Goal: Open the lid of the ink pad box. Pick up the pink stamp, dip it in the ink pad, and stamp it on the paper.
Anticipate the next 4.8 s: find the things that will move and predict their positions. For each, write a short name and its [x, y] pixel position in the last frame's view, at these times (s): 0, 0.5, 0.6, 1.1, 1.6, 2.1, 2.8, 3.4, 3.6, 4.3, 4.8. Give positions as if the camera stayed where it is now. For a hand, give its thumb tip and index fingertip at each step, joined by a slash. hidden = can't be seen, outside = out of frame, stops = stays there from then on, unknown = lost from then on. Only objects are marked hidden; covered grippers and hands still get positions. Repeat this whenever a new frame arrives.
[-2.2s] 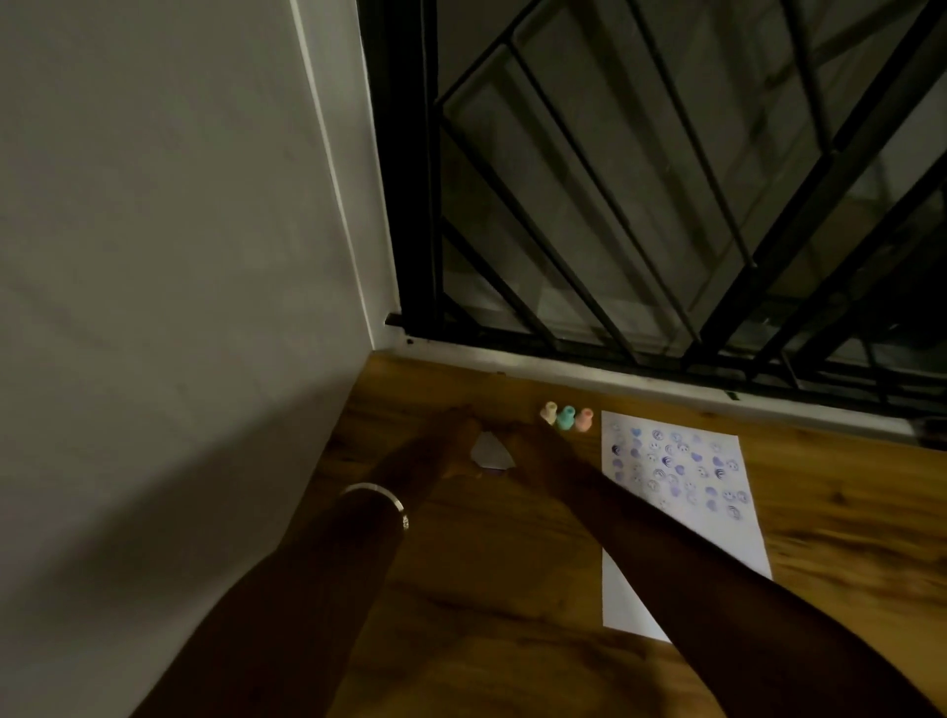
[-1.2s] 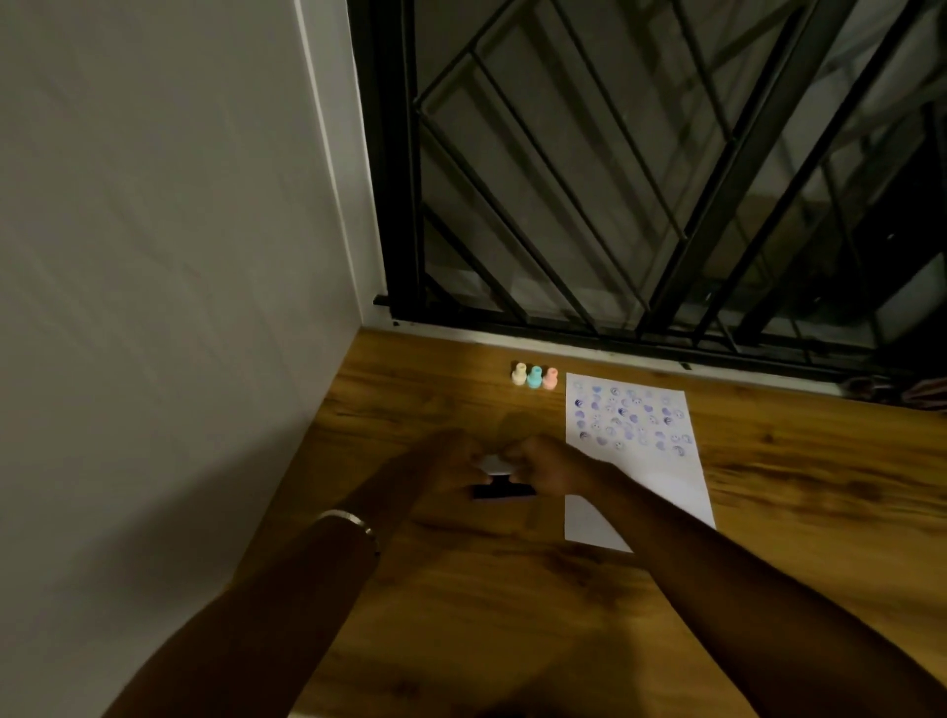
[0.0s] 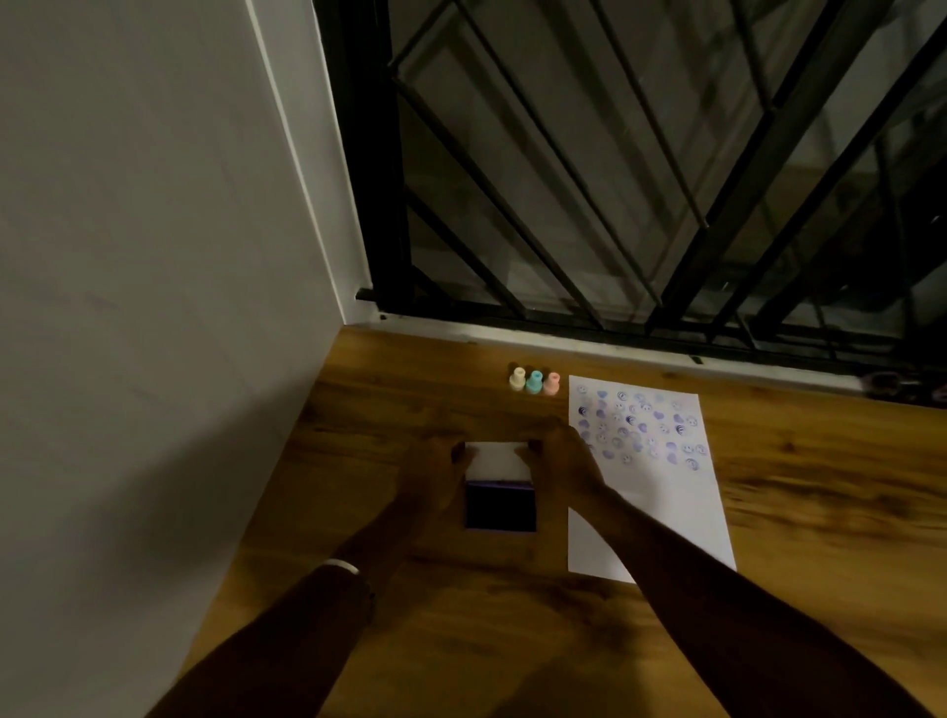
pink stamp: [552, 383] [552, 383] [552, 382] [537, 419] [489, 481] [486, 507] [484, 505] [644, 459] [644, 466] [645, 456] [644, 456]
left hand: [472, 443]/[468, 436] [502, 401]/[506, 399] [508, 398]/[511, 396] [537, 430]/[533, 410] [494, 487]/[490, 490] [462, 524]/[454, 524] [480, 539]/[459, 535] [625, 595]/[613, 523] [635, 599]/[624, 515] [636, 596]/[620, 523] [637, 602]/[623, 531]
right hand: [521, 445]/[519, 443] [553, 388]/[560, 368] [551, 379]/[556, 367] [537, 407]/[544, 400] [482, 486]/[484, 489] [484, 518]/[480, 503] [482, 509]/[477, 492] [646, 458]/[643, 459] [644, 456]/[641, 463] [649, 458]/[650, 446] [649, 449]/[646, 444]

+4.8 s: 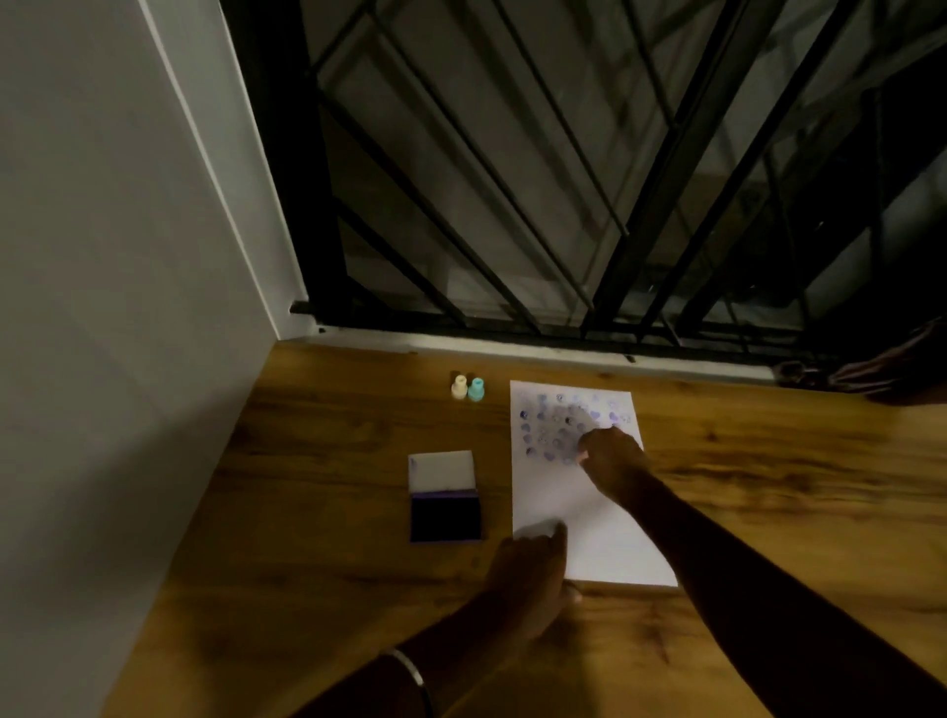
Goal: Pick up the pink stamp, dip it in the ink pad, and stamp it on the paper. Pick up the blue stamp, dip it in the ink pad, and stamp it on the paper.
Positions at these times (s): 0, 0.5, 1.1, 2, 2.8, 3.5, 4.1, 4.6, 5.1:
pink stamp: [583, 454] [558, 476] [506, 484] [498, 460] [495, 393] stops
blue stamp: [476, 389] [476, 389] [476, 389] [476, 389] [476, 389] [479, 388] [468, 427] [458, 505] [455, 508]
left hand: [581, 597]/[565, 529] [530, 502]/[533, 497] [495, 482]/[497, 472] [490, 448]/[486, 445] [445, 390]/[451, 392] [445, 393]/[450, 396] [449, 421]/[466, 427] [409, 473]/[422, 486] [392, 478]/[397, 486]
right hand: [586, 448]/[584, 443] [555, 467]/[556, 480] [504, 478]/[505, 493] [495, 459]/[496, 464] [495, 395]/[494, 384] [479, 387]/[485, 375] [455, 431]/[462, 431] [452, 510]/[453, 497] [451, 507]/[452, 499]

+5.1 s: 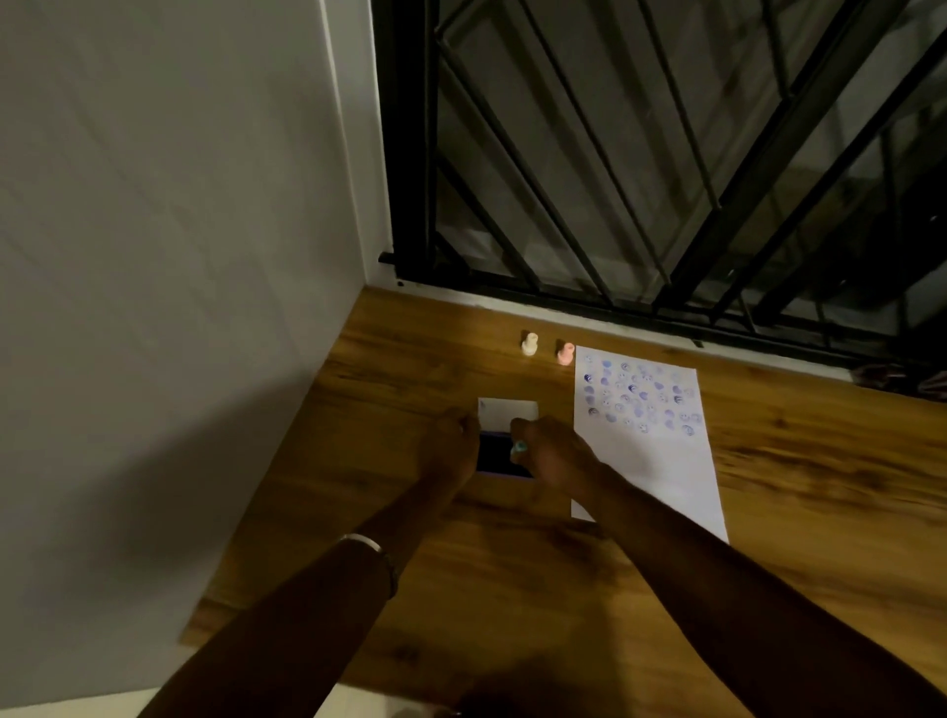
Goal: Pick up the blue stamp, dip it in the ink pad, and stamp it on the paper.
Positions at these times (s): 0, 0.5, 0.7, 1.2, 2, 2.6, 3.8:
blue stamp: [518, 450] [545, 427] [598, 426] [671, 427] [659, 426] [674, 419] [553, 430]
left hand: [467, 411]/[468, 422] [512, 387]/[513, 405] [570, 405]/[565, 414] [644, 508]/[627, 438] [638, 510]/[624, 441] [638, 465]/[618, 438] [557, 396]/[559, 416]
right hand: [516, 447]/[516, 441] [537, 434]/[541, 418] [590, 429]/[595, 416] [664, 419]/[674, 420] [656, 425]/[664, 421] [664, 419]/[675, 412] [557, 435]/[549, 415]

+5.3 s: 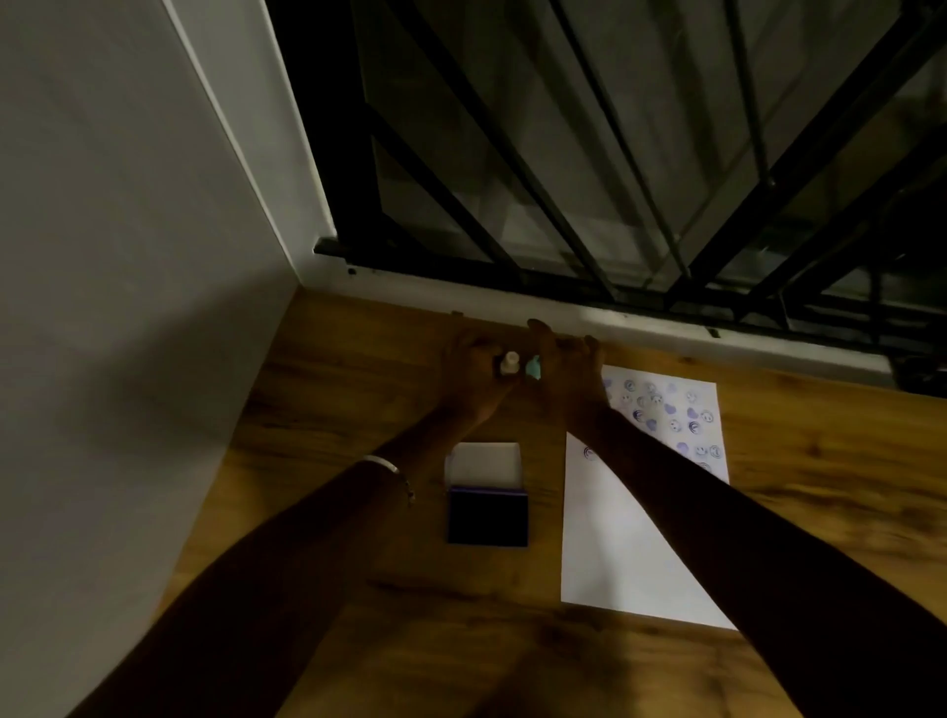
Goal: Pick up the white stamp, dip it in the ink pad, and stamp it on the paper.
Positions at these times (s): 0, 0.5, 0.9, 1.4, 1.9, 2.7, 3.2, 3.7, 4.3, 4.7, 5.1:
white stamp: [509, 363] [510, 398] [498, 486] [488, 525] [489, 519] [704, 494] [703, 482] [695, 476] [682, 495] [562, 505] [527, 498]
left hand: [523, 372]/[507, 364] [522, 407]/[511, 400] [502, 496]/[496, 493] [451, 490]/[445, 472] [466, 477]/[463, 462] [665, 571]/[655, 504] [650, 605]/[650, 509] [644, 599]/[647, 510] [638, 516]/[627, 504] [541, 446]/[556, 463] [523, 449]/[538, 462]
right hand: [517, 377]/[536, 323] [506, 397]/[511, 403] [492, 486]/[490, 489] [487, 531]/[483, 509] [486, 521]/[481, 500] [706, 476]/[702, 485] [699, 478]/[710, 484] [692, 484]/[706, 485] [676, 484]/[687, 476] [557, 499]/[558, 491] [524, 493]/[519, 474]

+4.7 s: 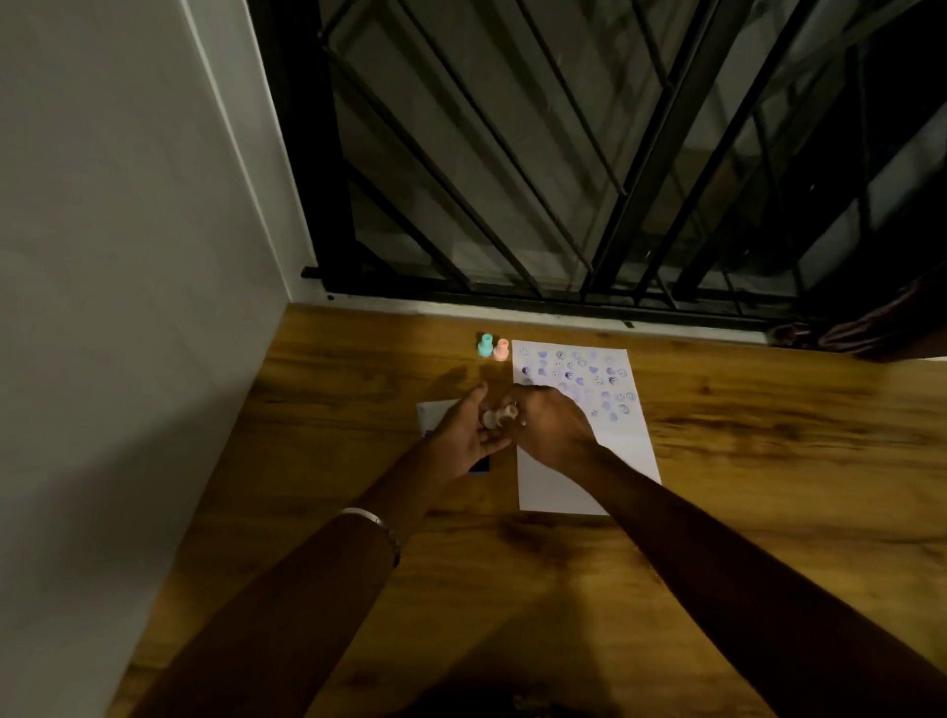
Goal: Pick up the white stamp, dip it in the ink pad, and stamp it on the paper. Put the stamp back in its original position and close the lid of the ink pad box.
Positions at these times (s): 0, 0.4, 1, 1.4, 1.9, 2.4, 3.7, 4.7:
ink pad box with white lid: [441, 425] [441, 425] [441, 425] [441, 425] [441, 425] [441, 425] [457, 435] [464, 460]
white stamp: [506, 413] [482, 416] [478, 408] [472, 361] [463, 349] stops
left hand: [489, 383]/[504, 403] [475, 384]/[490, 403] [468, 367]/[483, 391] [439, 351]/[438, 363] [428, 363]/[427, 372] [429, 367]/[428, 371] [428, 402]/[427, 391] [455, 481]/[455, 433]
right hand: [504, 414]/[505, 413] [479, 414]/[474, 405] [472, 400]/[470, 397] [469, 352]/[474, 355] [469, 346]/[463, 338] [463, 351]/[460, 328] [490, 410]/[480, 393] [478, 488]/[483, 459]

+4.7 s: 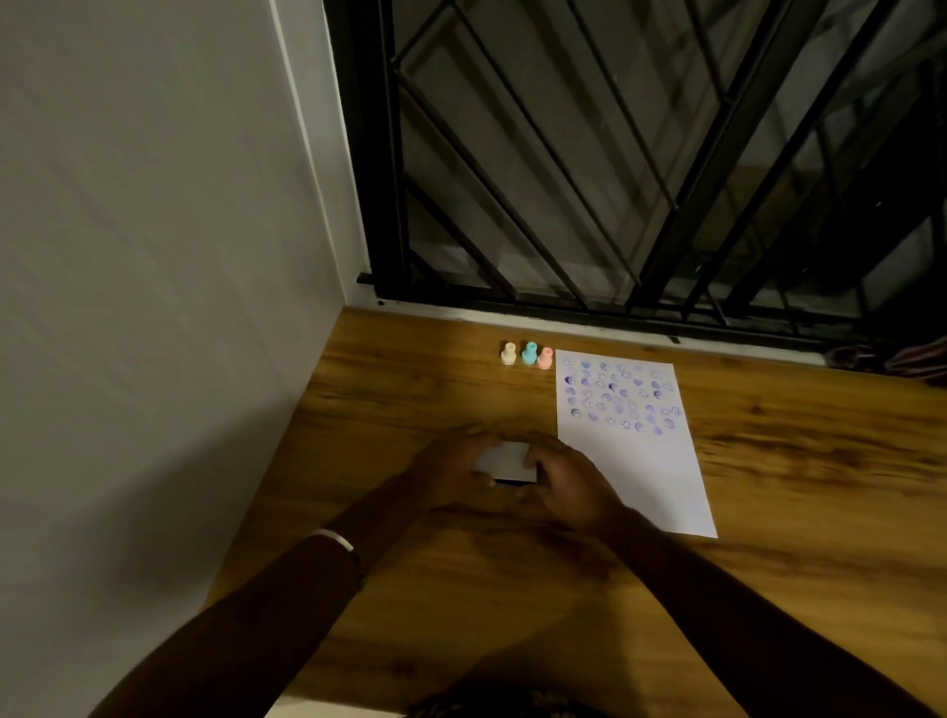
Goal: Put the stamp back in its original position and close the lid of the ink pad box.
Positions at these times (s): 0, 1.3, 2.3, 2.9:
ink pad box with white lid: [507, 462] [492, 451] [464, 377] [467, 368]
left hand: [497, 482]/[499, 436] [477, 454]/[487, 418] [454, 376]/[460, 345] [454, 368]/[459, 330]
right hand: [520, 491]/[526, 463] [502, 458]/[500, 430] [483, 380]/[474, 348] [483, 384]/[478, 346]

